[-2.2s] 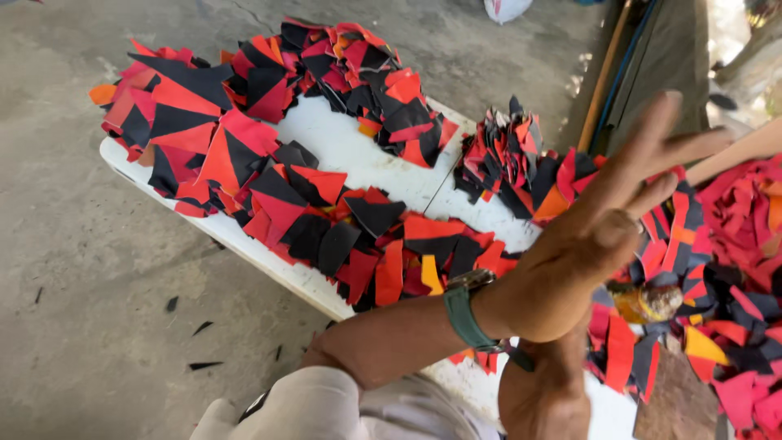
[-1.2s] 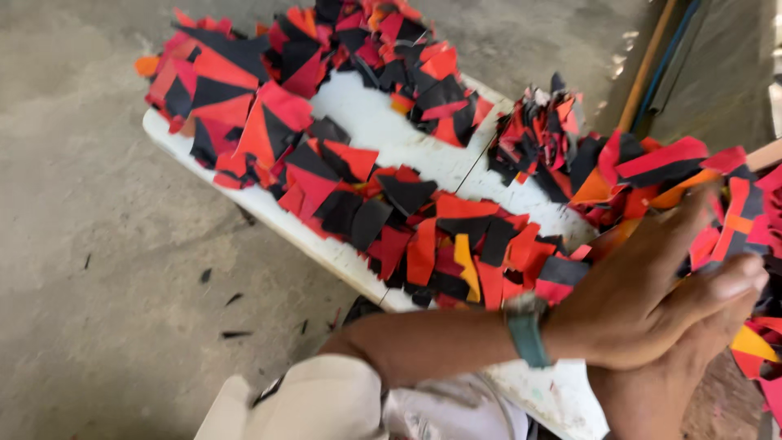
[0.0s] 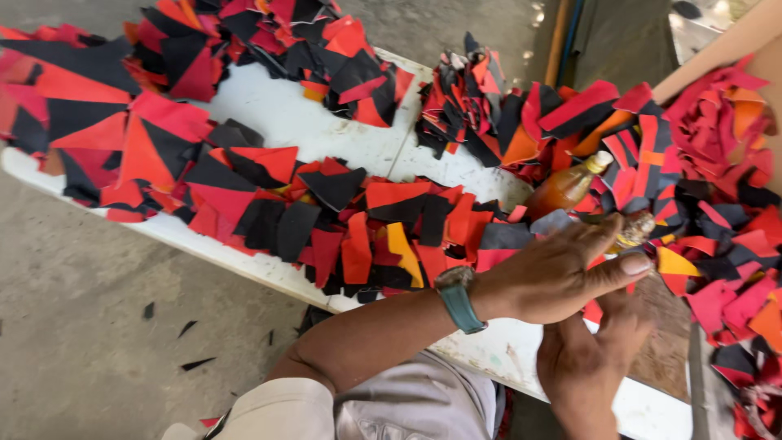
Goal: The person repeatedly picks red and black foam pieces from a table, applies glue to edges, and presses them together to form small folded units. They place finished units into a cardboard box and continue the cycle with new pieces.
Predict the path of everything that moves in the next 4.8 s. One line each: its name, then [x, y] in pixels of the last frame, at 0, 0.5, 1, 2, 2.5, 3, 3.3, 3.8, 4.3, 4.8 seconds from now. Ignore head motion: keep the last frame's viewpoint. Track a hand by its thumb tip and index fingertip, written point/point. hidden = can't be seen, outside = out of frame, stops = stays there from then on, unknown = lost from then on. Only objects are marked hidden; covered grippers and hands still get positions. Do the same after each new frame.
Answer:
left hand: [636, 282]/[629, 215] [603, 253]/[601, 161] [612, 223]/[565, 144] [628, 270]/[633, 182] outside unknown
right hand: [565, 305]/[575, 282] [527, 305]/[547, 275] [541, 265]/[574, 220] [521, 368]/[540, 282] [564, 332]/[590, 302] [585, 316]/[614, 270] [628, 330]/[630, 319] [617, 334]/[616, 327] [582, 307]/[591, 299] [601, 318]/[604, 322]

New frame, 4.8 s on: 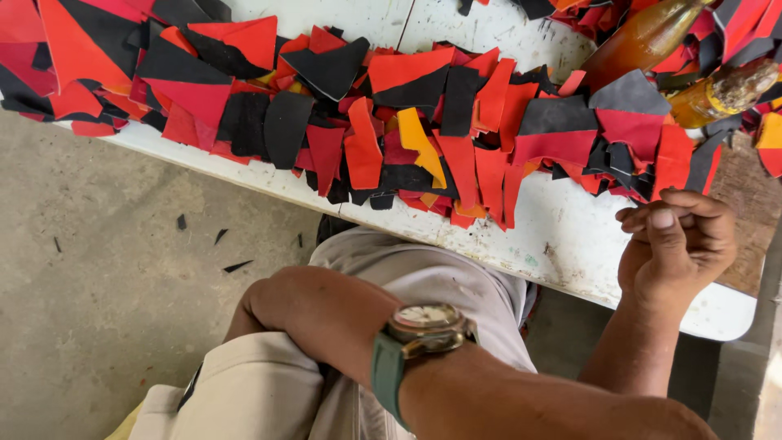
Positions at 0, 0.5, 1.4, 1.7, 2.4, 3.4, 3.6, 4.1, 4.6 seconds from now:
brown notched rectangular board: [745, 210] [745, 210] [737, 220] outside [676, 314] [558, 251] [576, 254] stops
tall amber bottle with white cap: [641, 43] [641, 43] [641, 43] [641, 43] [641, 43] [641, 43] [641, 43] [642, 30] outside
small yellow glue bottle with crusted top: [721, 94] [721, 94] [721, 94] [721, 94] [721, 94] [721, 94] [721, 94] [714, 88] outside
left hand: outside [374, 176]/[382, 163] [687, 188]/[675, 191] [641, 194]/[640, 196] [569, 347]/[581, 279] [562, 128]/[567, 85] [632, 51]/outside [624, 72]/[641, 7] [692, 24]/outside
right hand: [663, 209]/[666, 214] [701, 205]/[722, 193] [687, 261]/outside outside [764, 360]/[773, 343] [593, 271]/[608, 272] [622, 253]/[670, 245] [662, 106]/[734, 60] outside

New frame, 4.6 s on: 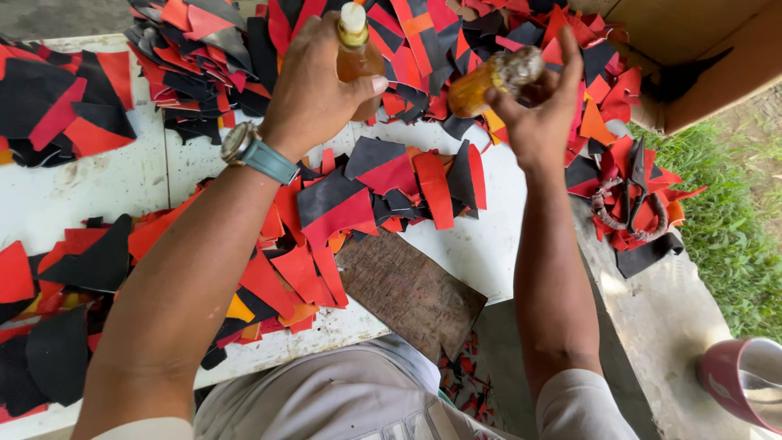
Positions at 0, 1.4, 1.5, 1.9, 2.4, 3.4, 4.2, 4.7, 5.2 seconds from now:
brown notched rectangular board: [411, 291] [411, 291] [411, 291] [411, 291] [392, 283] [430, 296] [418, 312] stops
tall amber bottle with white cap: [358, 61] [519, 161] stops
small yellow glue bottle with crusted top: [495, 81] [542, 197] [544, 193] [524, 208] stops
left hand: [381, 83]/[355, 33] [328, 125]/[304, 69] [276, 158]/[244, 99] [32, 300]/outside [10, 400]/outside [102, 393]/outside [161, 358]/[82, 313] [156, 342]/[92, 300] [150, 327]/[89, 280]
right hand: [494, 97]/[562, 35] [525, 203]/[577, 168] [525, 203]/[588, 167] [561, 228]/[569, 224] [420, 259]/[422, 243] [407, 312]/[411, 255] [306, 311]/[297, 250] [302, 307]/[296, 248] [296, 306]/[291, 243]

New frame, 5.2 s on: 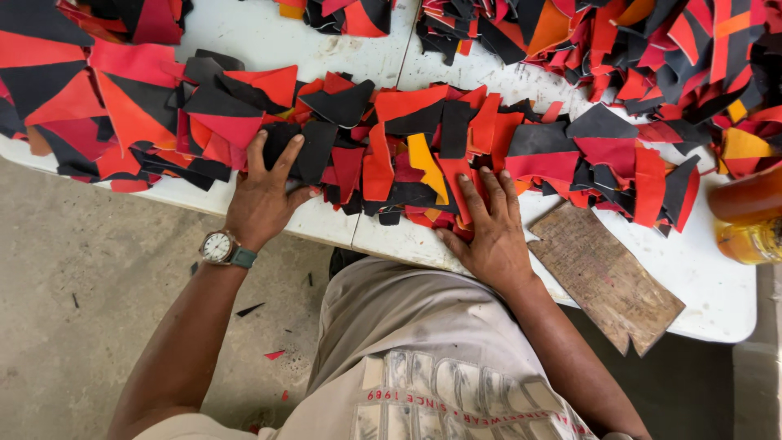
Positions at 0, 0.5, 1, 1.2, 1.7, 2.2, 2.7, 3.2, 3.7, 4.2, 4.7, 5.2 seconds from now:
long row of red, black and yellow foam scraps: [391, 149] [391, 149] [391, 149] [391, 149] [399, 126] [400, 127] [407, 110] [416, 111] [418, 108] [415, 100] stops
pile of joined red and black foam patches: [86, 98] [86, 98] [86, 98] [86, 98] [86, 98] [86, 98] [86, 98] [86, 98] [86, 98] [86, 98] [107, 98] [100, 110]
left hand: [318, 194]/[300, 135] [387, 243]/[363, 168] [388, 212]/[384, 147] [391, 214]/[378, 139] [424, 238]/[446, 180] [433, 219]/[454, 182] [437, 200]/[460, 161] [400, 215]/[393, 153] [362, 158]/[323, 101] [368, 158]/[311, 91] [274, 133]/[241, 94] [241, 160]/[222, 130]
right hand: [438, 233]/[466, 176] [448, 247]/[473, 189] [446, 226]/[468, 173] [449, 253]/[493, 175] [606, 227]/[682, 185] [601, 208]/[648, 163] [601, 193]/[649, 149] [543, 220]/[614, 164] [448, 193]/[476, 139] [447, 200]/[491, 135] [462, 219]/[493, 165] [467, 218]/[492, 169]

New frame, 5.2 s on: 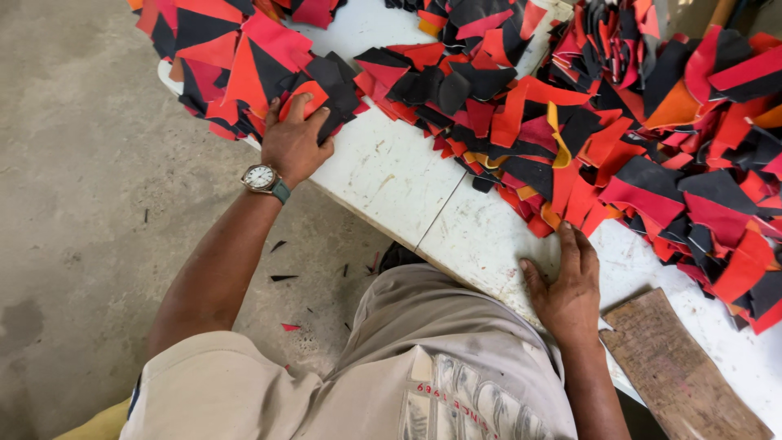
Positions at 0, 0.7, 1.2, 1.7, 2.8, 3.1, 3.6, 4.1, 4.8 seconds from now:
brown notched rectangular board: [682, 373] [683, 381] [643, 355] [595, 312] [510, 259] stops
pile of joined red and black foam patches: [244, 64] [244, 67] [231, 53] stops
left hand: [332, 141]/[326, 111] [307, 131]/[256, 76] [382, 202]/[371, 165] [491, 324]/[510, 281] [453, 158]/[449, 135] [378, 104]/[368, 87] [442, 129]/[442, 92] [445, 132]/[438, 104] [434, 35]/[426, 37]
right hand: [524, 263]/[566, 224] [577, 303]/[630, 259] [620, 396]/[670, 321] [541, 356]/[549, 285] [567, 245]/[578, 221] [526, 223]/[541, 190] [456, 176]/[471, 127] [455, 178]/[464, 128] [459, 178]/[465, 128]

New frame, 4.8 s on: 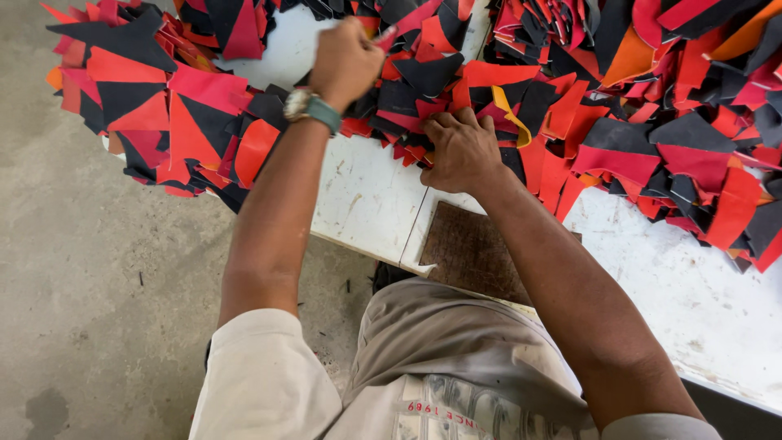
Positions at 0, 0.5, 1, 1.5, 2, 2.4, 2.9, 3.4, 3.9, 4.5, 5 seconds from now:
brown notched rectangular board: [484, 254] [484, 254] [484, 254] [493, 256] [507, 276] [598, 264] [597, 265] [605, 266] stops
red and black foam patch pieces: [393, 34] [382, 67] [547, 253] [608, 298] [664, 278] [772, 317] [741, 301] [628, 293] [588, 269] [582, 287] [584, 290]
left hand: [374, 39]/[366, 42] [343, 50]/[351, 52] [535, 241]/[545, 231] [439, 269]/[418, 232] [449, 274]/[430, 247] [618, 207]/[643, 193] [569, 339]/[597, 287] [615, 266]/[602, 257] [576, 253]/[572, 236] [548, 265]/[550, 247] [549, 255]/[544, 217]
right hand: [434, 175]/[427, 123] [437, 159]/[442, 95] [593, 243]/[532, 231] [654, 331]/[620, 276] [707, 309]/[648, 268] outside/[752, 297] outside/[724, 270] [677, 336]/[679, 291] [634, 305]/[638, 282] [621, 324]/[638, 292] [614, 328]/[655, 295]

